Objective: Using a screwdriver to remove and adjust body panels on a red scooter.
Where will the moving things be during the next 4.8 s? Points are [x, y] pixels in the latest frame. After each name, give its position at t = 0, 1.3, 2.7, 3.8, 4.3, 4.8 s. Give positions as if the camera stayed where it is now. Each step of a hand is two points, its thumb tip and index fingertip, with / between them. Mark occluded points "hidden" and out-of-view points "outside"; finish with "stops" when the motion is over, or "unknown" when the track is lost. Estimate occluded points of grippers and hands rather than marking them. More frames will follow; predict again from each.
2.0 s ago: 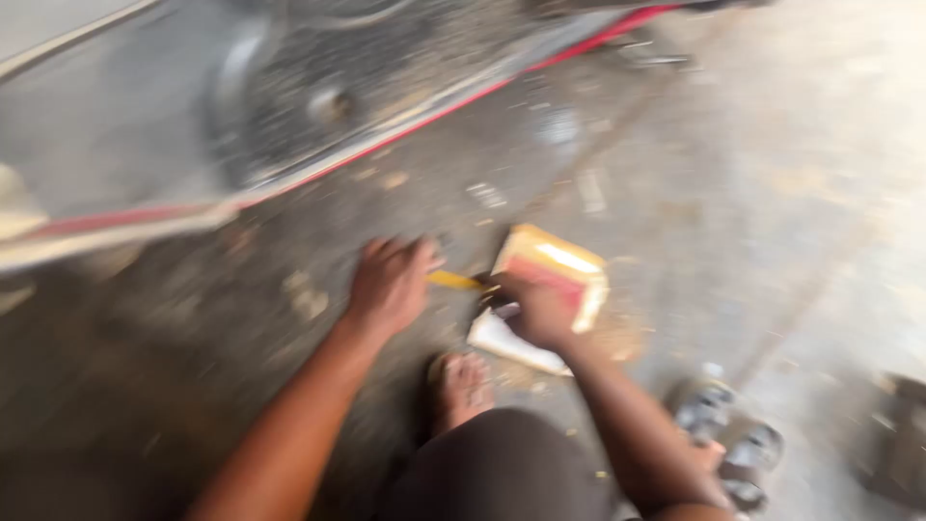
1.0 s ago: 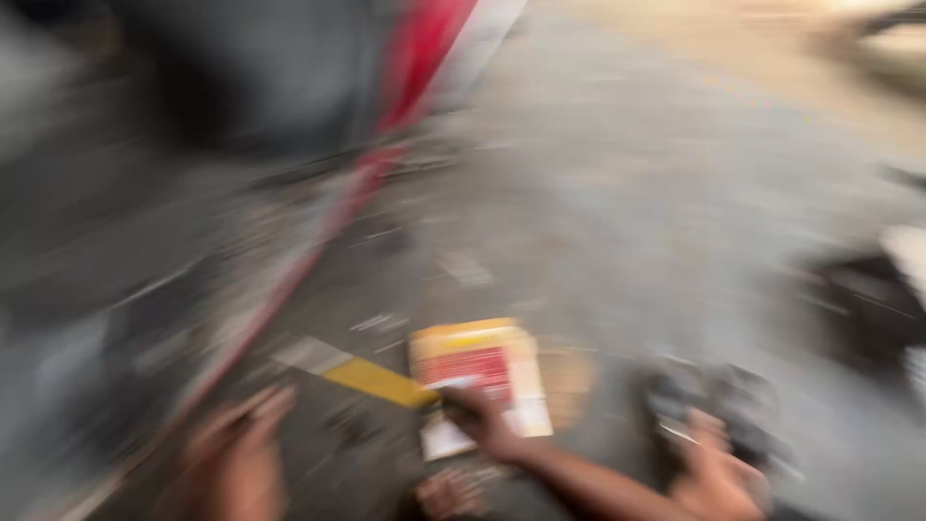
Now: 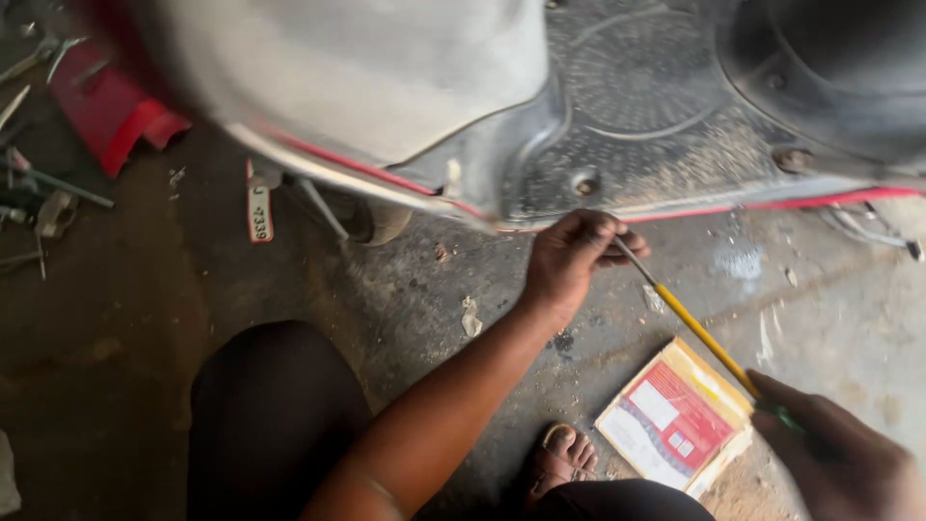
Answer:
yellow screwdriver with green handle: [706, 339] [630, 207] [629, 218] [642, 276] [643, 280] [649, 280]
left hand: [606, 225]/[619, 231] [565, 226]/[577, 220] [561, 234]/[584, 232] [534, 185]/[529, 195] [529, 206]/[531, 210] [522, 212]/[529, 206]
right hand: [763, 419]/[766, 381] [679, 221]/[666, 202] [659, 211]/[669, 201] [668, 322]/[665, 314] stops

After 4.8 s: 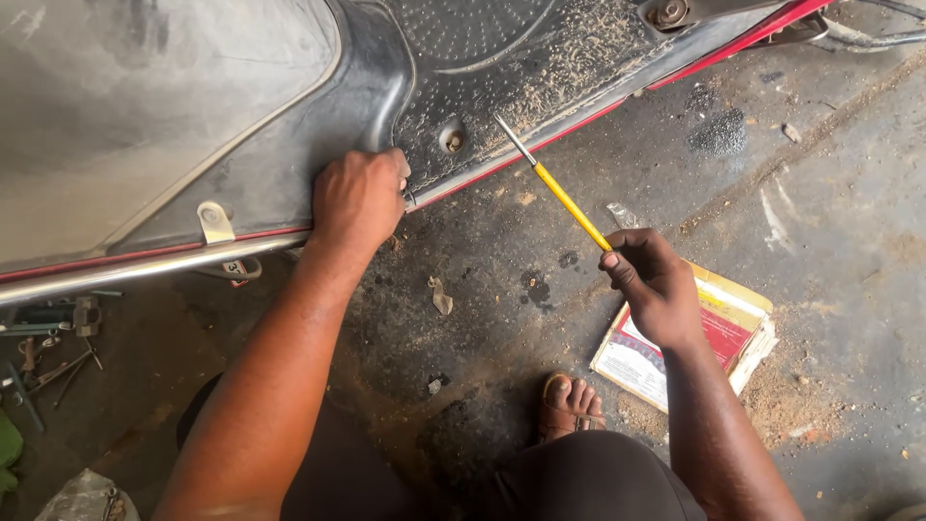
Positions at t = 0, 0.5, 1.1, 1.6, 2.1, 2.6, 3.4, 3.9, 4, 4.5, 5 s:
yellow screwdriver with green handle: [574, 211] [572, 211] [513, 190] [503, 178] [477, 144] [428, 127] [627, 174] [494, 122] [448, 111] [411, 59] [421, 81]
left hand: [393, 184]/[401, 174] [393, 188]/[401, 178] [408, 193]/[373, 134] [411, 197]/[371, 141] [409, 187]/[373, 137] [405, 182]/[366, 133] [436, 187]/[412, 161] [426, 174]/[419, 172] [421, 166]/[420, 169] [407, 153]/[414, 158] [410, 162]/[417, 164]
right hand: [606, 259]/[611, 248] [605, 260]/[611, 249] [578, 211]/[572, 191] [560, 199]/[556, 177] [535, 137]/[518, 119] [485, 116]/[491, 89] [675, 237]/[667, 217] [528, 189]/[539, 162] [478, 163]/[494, 141] [445, 140]/[457, 126] [450, 147]/[459, 134]

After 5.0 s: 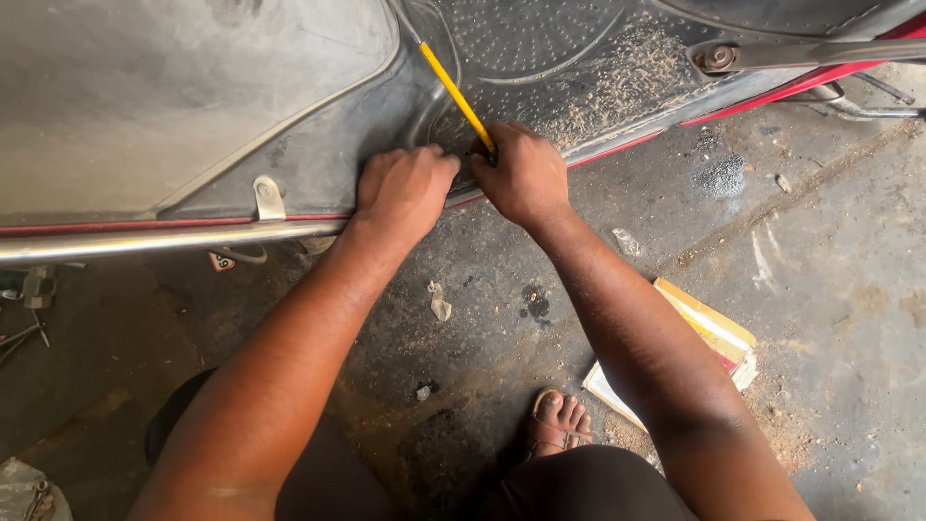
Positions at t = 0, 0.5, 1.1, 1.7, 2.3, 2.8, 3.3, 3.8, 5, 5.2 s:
yellow screwdriver with green handle: [456, 95] [462, 105] [478, 122] [478, 125] [465, 122] [469, 135] [469, 130] [477, 160] [584, 57] [605, 49]
left hand: [436, 170]/[441, 173] [432, 202]/[427, 189] [457, 241]/[451, 204] [445, 185]/[417, 185] [441, 195]/[427, 172] [437, 195]/[425, 180] [446, 205]/[419, 176] [445, 202]/[456, 187] [466, 206]/[467, 214] [479, 193]/[478, 210]
right hand: [476, 160]/[485, 149] [464, 166]/[467, 156] [472, 162]/[470, 157] [476, 181]/[475, 175] [465, 171]/[463, 168] [469, 181]/[464, 179] [477, 180]/[475, 176] [474, 213]/[472, 210] [594, 132]/[582, 113] [608, 120]/[591, 97]

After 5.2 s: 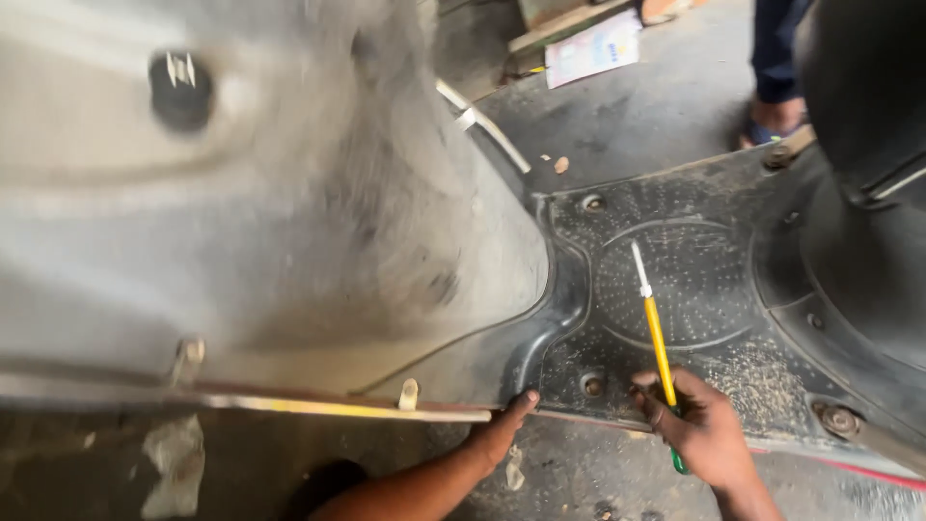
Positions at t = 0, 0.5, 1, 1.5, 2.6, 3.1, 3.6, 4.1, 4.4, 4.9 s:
yellow screwdriver with green handle: [660, 355] [586, 327] [547, 357] [545, 364] [544, 375] [546, 373] [554, 367] [551, 431] [550, 422] [516, 394]
left hand: [530, 396]/[526, 398] [521, 396]/[522, 406] [517, 392]/[516, 379] [515, 399]/[513, 381] [510, 408]/[509, 395] [513, 401]/[515, 388] [516, 402]/[516, 386] [520, 389]/[520, 377] [521, 388]/[522, 377] [527, 387]/[527, 373]
right hand: [644, 406]/[638, 382] [577, 384]/[593, 376] [529, 393]/[536, 393] [524, 399]/[531, 395] [521, 405]/[528, 399] [522, 401]/[529, 398] [528, 407]/[543, 393] [599, 473]/[586, 443] [597, 460]/[587, 430] [540, 421]/[543, 386]

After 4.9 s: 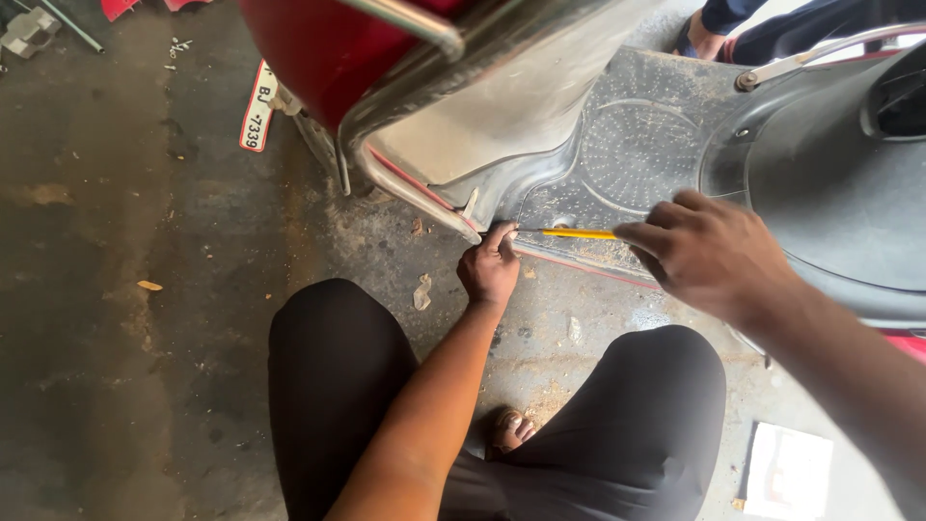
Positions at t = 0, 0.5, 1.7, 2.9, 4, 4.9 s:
yellow screwdriver with green handle: [590, 234] [574, 227] [662, 210] [499, 219] [512, 213] [511, 216]
left hand: [506, 237]/[513, 223] [509, 233]/[510, 228] [506, 225]/[530, 221] [507, 215]/[518, 211] [512, 227]/[520, 225] [510, 226]/[520, 223]
right hand: [627, 258]/[619, 231] [613, 248]/[604, 218] [703, 259]/[699, 235] [515, 218]/[507, 199] [523, 211]/[510, 202] [530, 214]/[516, 204]

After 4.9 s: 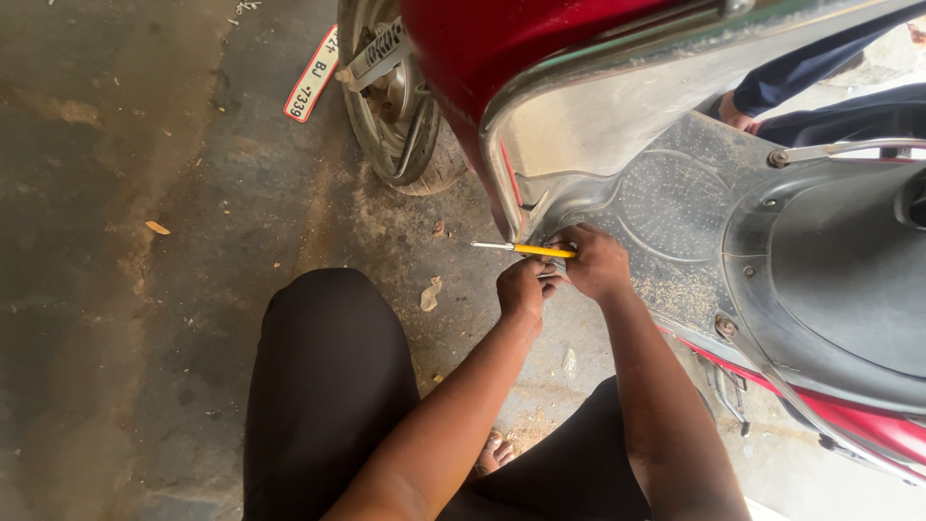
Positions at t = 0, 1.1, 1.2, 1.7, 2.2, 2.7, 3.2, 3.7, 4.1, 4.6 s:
yellow screwdriver with green handle: [547, 250] [557, 251] [557, 251] [558, 257] [584, 285] [662, 326] [635, 315] [624, 289] [615, 278] [609, 274]
right hand: [566, 253]/[555, 241] [570, 251]/[558, 241] [570, 252]/[558, 241] [570, 259]/[559, 245] [606, 298]/[614, 290] [698, 378]/[698, 344] [667, 349]/[666, 326] [684, 319]/[655, 290] [676, 304]/[651, 272] [657, 291]/[653, 279]

